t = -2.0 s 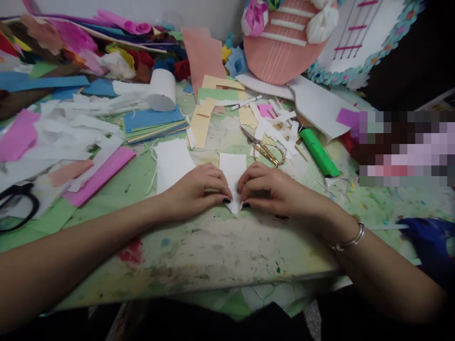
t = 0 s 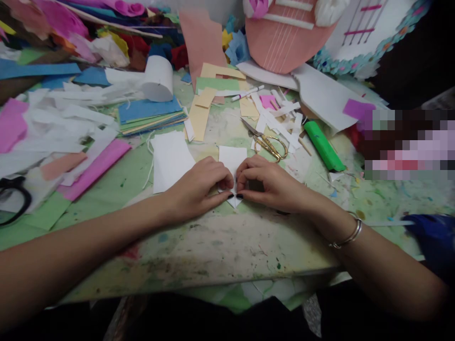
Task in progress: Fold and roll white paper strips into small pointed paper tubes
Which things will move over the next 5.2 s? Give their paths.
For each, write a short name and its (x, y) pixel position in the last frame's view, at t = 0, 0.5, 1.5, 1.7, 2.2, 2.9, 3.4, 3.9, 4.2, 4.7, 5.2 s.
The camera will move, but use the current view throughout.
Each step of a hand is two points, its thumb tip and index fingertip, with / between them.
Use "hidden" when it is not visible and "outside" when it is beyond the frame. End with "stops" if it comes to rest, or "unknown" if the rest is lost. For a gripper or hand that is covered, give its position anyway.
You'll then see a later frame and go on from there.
left hand: (232, 191)/(229, 192) (231, 199)/(231, 201) (220, 211)/(232, 206) (222, 212)/(231, 207) (220, 214)/(232, 206) (223, 217)/(233, 206) (226, 217)/(235, 214) (223, 217)/(240, 207) stops
right hand: (240, 192)/(240, 194) (239, 193)/(241, 194) (239, 192)/(241, 193) (239, 192)/(241, 193) (240, 192)/(242, 194) (239, 192)/(241, 193) (240, 191)/(241, 193) (240, 191)/(240, 190) (241, 192)/(239, 189) (252, 189)/(245, 187) (254, 187)/(242, 185)

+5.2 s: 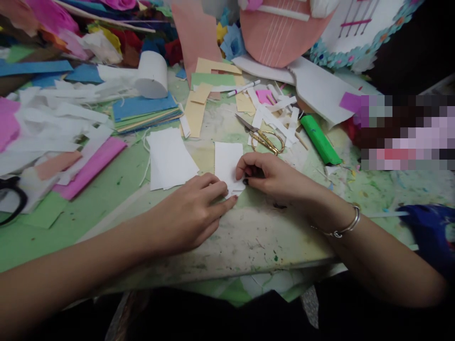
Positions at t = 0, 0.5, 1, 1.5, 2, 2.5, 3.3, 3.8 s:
left hand: (221, 213)/(238, 203) (223, 213)/(238, 202) (223, 212)/(238, 202) (219, 205)/(232, 199) (223, 191)/(226, 189) (226, 187)/(223, 189) (226, 188)/(221, 188) (227, 187)/(222, 193)
right hand: (251, 182)/(239, 180) (241, 191)/(242, 190) (247, 184)/(245, 183) (247, 189)/(238, 195) (241, 190)/(238, 193) (241, 190)/(238, 194) (239, 191)/(235, 190) (237, 191)/(231, 192)

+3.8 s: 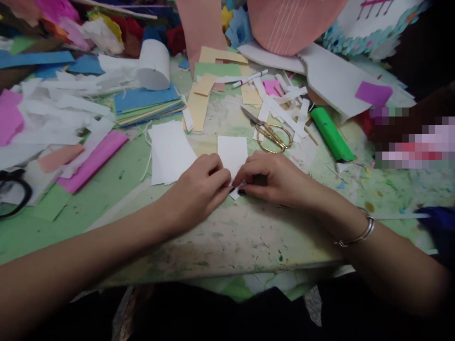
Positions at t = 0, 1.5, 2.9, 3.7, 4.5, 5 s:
small white paper rectangle with folded corners: (232, 164) (230, 165) (222, 161) stops
left hand: (231, 184)/(226, 189) (227, 226)/(232, 200) (219, 219)/(217, 184) (217, 188)/(227, 185) (219, 178)/(223, 183) (222, 180)/(224, 184)
right hand: (242, 188)/(235, 188) (243, 188)/(238, 178) (221, 133)/(222, 128) (247, 193)/(236, 181) (236, 179)/(229, 183) (235, 178)/(227, 172)

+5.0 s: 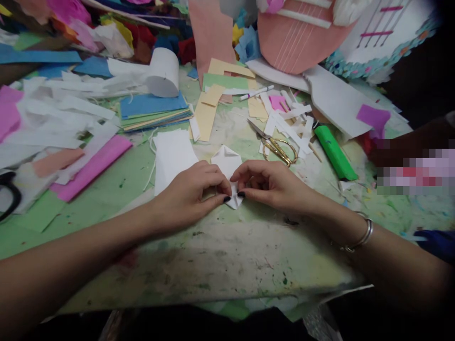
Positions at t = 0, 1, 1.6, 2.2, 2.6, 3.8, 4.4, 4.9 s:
left hand: (228, 195)/(229, 198) (228, 202)/(232, 203) (219, 221)/(232, 206) (220, 218)/(229, 211) (221, 217)/(230, 214) (225, 195)/(229, 197) (223, 194)/(226, 193) (227, 194)/(229, 198)
right hand: (241, 193)/(233, 186) (249, 196)/(244, 195) (249, 196)/(246, 197) (245, 194)/(243, 194) stops

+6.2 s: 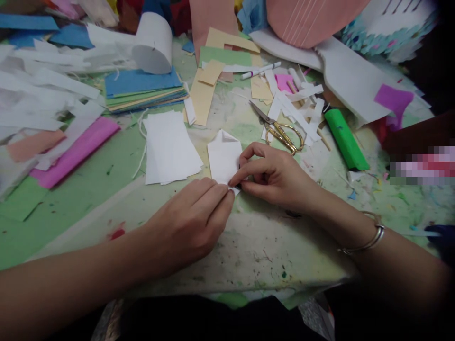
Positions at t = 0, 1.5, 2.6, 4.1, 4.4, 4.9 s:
left hand: (224, 211)/(230, 197) (231, 213)/(240, 196) (222, 216)/(234, 198) (223, 218)/(236, 190) (227, 216)/(236, 193) (236, 227)/(237, 191)
right hand: (242, 183)/(229, 186) (241, 179)/(240, 174) (243, 180)/(245, 180) (249, 176)/(245, 173) (238, 186)/(247, 179) (253, 179)/(261, 177)

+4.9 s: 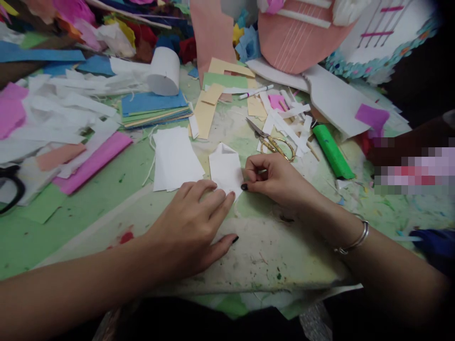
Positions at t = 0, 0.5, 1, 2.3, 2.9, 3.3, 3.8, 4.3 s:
small white paper rectangle with folded corners: (226, 173) (226, 173) (224, 171) (227, 173) (226, 172) (225, 172) (240, 155) (239, 181)
left hand: (234, 230)/(235, 197) (233, 233)/(235, 198) (233, 231)/(234, 199) (221, 219)/(221, 197) (214, 152)/(223, 153) (210, 152)/(224, 153) (215, 150)/(220, 152) (211, 177)/(214, 181)
right hand: (249, 187)/(257, 185) (249, 184)/(254, 182) (240, 189)/(235, 190) (245, 194)/(228, 196) (235, 203)/(235, 204) (234, 196)/(231, 198) (266, 163)/(257, 153) (265, 175)/(240, 155)

